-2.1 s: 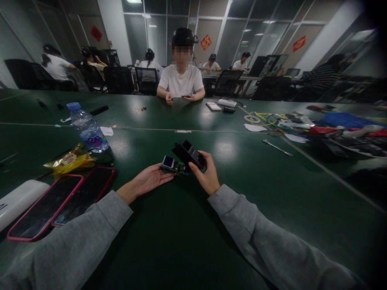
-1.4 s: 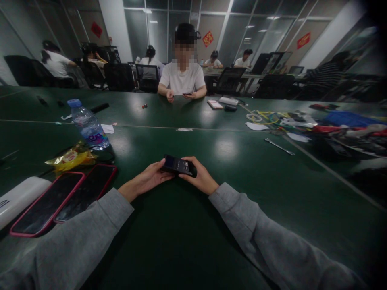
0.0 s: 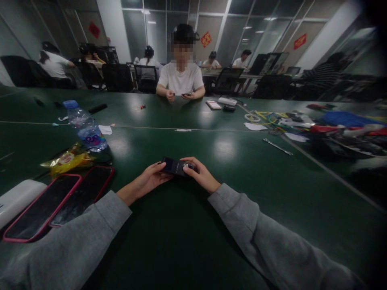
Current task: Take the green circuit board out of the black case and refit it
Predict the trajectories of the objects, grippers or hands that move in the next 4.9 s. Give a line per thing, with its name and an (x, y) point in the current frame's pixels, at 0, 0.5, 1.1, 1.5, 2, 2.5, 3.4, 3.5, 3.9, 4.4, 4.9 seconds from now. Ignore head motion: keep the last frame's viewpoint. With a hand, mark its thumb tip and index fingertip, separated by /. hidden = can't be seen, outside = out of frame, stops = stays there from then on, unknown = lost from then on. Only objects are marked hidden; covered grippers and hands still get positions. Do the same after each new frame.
right hand: (184, 168)/(181, 161) (180, 178)/(180, 159) (180, 176)/(180, 160) (180, 175)/(180, 160) (181, 174)/(180, 160) (183, 173)/(180, 160) (196, 158)/(192, 162) (194, 159)/(192, 162) (194, 160)/(192, 158) (197, 158)/(204, 142) (180, 175)/(180, 158)

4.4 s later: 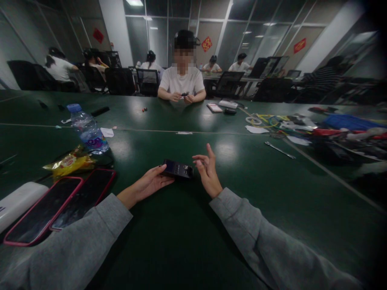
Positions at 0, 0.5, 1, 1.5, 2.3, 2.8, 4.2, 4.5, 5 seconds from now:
right hand: (198, 161)/(206, 145) (182, 179)/(182, 161) (182, 179)/(182, 162) (182, 180)/(181, 163) (182, 180)/(182, 163) (182, 180)/(182, 164) (189, 167)/(185, 162) (189, 167)/(185, 163) (183, 177)/(184, 163)

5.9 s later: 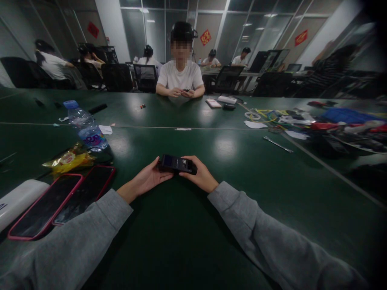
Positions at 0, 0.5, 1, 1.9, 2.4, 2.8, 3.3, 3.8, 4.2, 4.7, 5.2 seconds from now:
black plastic case: (179, 164) (181, 162) (180, 165) (179, 165) (178, 164) (182, 162) (195, 150) (192, 154) (193, 154) (194, 154) (194, 150)
right hand: (181, 174)/(182, 159) (182, 172)/(184, 157) (181, 175)/(182, 159) (181, 175)/(182, 159) (181, 174)/(183, 157) (183, 170)/(185, 156) (195, 156)/(202, 147) (193, 160)/(199, 151) (193, 160)/(201, 148) (194, 159)/(199, 149) (195, 158)/(201, 148)

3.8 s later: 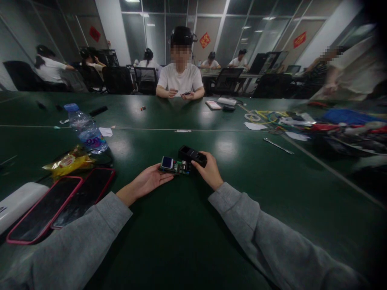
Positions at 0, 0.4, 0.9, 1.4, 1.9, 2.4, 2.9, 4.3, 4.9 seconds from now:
black plastic case: (192, 156) (193, 156) (193, 157) (194, 152) (183, 160) (177, 167) stops
left hand: (163, 165)/(171, 162) (162, 162)/(171, 163) (161, 162)/(171, 163) (161, 162)/(170, 163) (161, 162)/(171, 163) (158, 157)/(170, 163) (165, 167)/(170, 162) (166, 166)/(171, 164) (165, 162)/(171, 163)
right hand: (193, 162)/(199, 153) (193, 162)/(201, 150) (193, 161)/(199, 152) (195, 160)/(201, 150) (187, 170)/(190, 154) (181, 177)/(181, 162) (183, 171)/(184, 158) (186, 167)/(186, 163) (182, 176)/(182, 160)

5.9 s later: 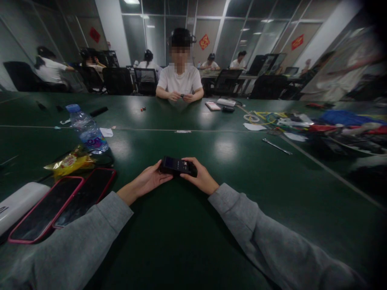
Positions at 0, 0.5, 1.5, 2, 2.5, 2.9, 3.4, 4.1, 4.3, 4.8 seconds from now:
black plastic case: (179, 166) (179, 166) (197, 151) (188, 156) (188, 155) (181, 165) (178, 166) stops
right hand: (182, 176)/(182, 161) (183, 175)/(182, 160) (198, 157)/(205, 148) (192, 164)/(200, 150) (193, 164)/(198, 151) (184, 173)/(186, 157) (182, 176)/(183, 160) (187, 167)/(184, 158) stops

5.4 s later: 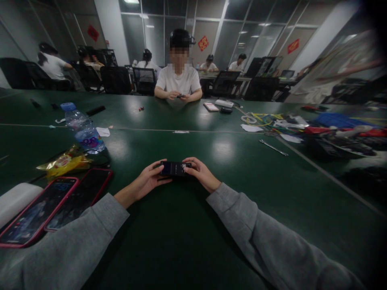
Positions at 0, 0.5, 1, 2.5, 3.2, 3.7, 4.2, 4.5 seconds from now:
right hand: (184, 169)/(184, 162) (183, 169)/(182, 164) (178, 179)/(179, 162) (180, 175)/(180, 161) (185, 167)/(183, 161) stops

